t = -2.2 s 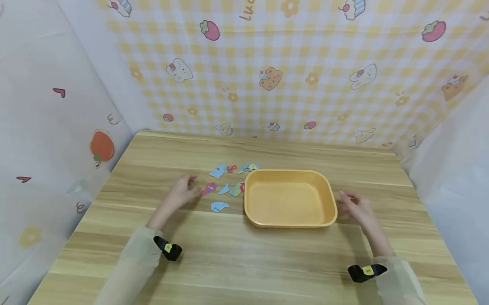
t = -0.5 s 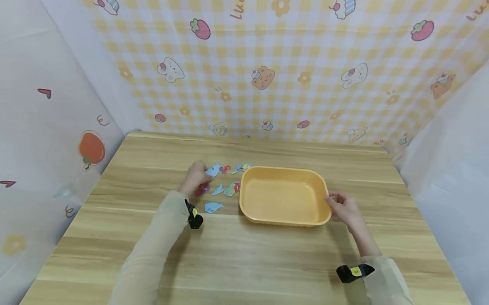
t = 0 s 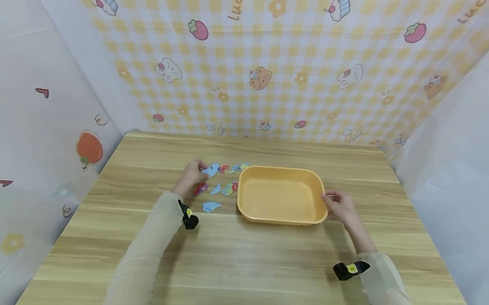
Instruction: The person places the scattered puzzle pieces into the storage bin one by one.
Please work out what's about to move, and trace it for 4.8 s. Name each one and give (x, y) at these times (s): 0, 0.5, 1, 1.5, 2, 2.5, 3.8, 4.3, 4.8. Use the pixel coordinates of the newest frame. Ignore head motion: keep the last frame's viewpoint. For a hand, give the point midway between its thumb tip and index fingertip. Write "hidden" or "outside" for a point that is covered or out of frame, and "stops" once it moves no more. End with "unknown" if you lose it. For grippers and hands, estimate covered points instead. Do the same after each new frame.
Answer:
broad light blue puzzle piece with dark mark: (211, 170) (219, 168) (239, 164) (266, 170) (286, 181) (299, 189) stops
left hand: (204, 173) (210, 166) (229, 161) (258, 166) (278, 177) (292, 183) (275, 163) (243, 156) (237, 162)

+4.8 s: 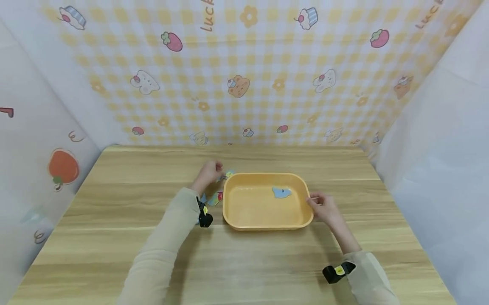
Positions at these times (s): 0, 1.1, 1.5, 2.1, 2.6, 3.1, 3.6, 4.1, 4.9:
blue and yellow puzzle piece: (228, 175) (229, 174) (228, 174) (226, 170) (227, 166) (246, 168) (259, 179) (261, 190) (261, 193)
left hand: (220, 170) (222, 178) (218, 174) (216, 169) (219, 166) (236, 168) (250, 180) (254, 188) (254, 191)

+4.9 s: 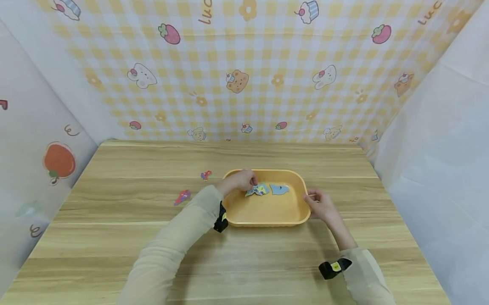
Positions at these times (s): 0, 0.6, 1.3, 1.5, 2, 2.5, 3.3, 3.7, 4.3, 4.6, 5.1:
left hand: (252, 188) (255, 187) (256, 187) (255, 186) (248, 175) (222, 162) (203, 170) (202, 176) (203, 177) (201, 174) (203, 169)

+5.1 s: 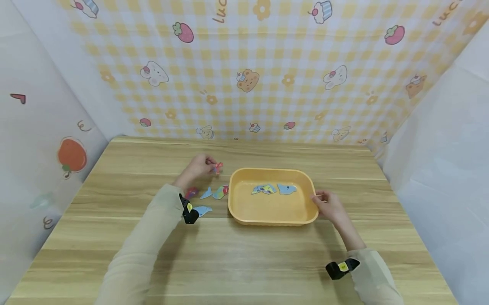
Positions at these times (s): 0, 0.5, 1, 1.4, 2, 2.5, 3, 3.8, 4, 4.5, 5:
small red and purple puzzle piece: (218, 168) (226, 164) (241, 167) (245, 173) (249, 182) (247, 188) stops
left hand: (212, 167) (222, 163) (236, 166) (241, 173) (244, 182) (244, 187) (244, 187) (226, 175) (222, 182) (219, 192) (219, 190)

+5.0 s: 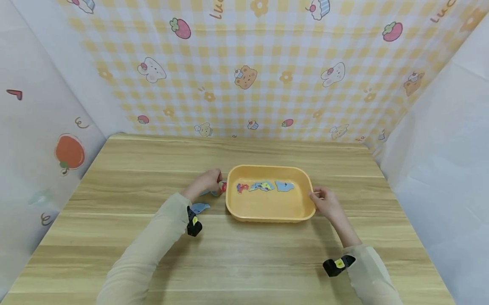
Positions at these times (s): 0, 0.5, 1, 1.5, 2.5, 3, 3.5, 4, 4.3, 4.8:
green, yellow and red puzzle piece: (220, 188) (219, 185) (218, 177) (224, 166) (249, 160) (268, 166) (282, 174) (286, 187) (287, 191) (289, 199)
left hand: (217, 188) (215, 180) (214, 172) (222, 161) (247, 155) (266, 161) (280, 170) (285, 183) (287, 186) (289, 196)

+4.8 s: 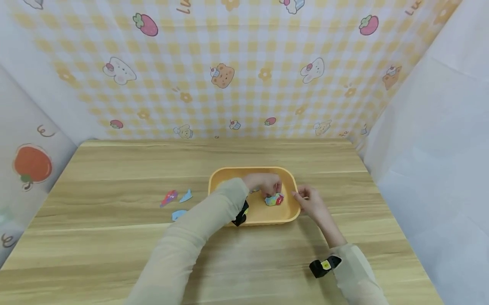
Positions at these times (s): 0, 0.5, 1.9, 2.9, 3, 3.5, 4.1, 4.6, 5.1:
narrow light blue puzzle piece: (186, 197) (186, 197) (186, 197) (186, 197) (186, 195) (188, 195) (189, 192) (188, 188) (196, 180)
left hand: (275, 196) (274, 191) (207, 168) (185, 193) (184, 194) (184, 198) (184, 198) (184, 189) (191, 179)

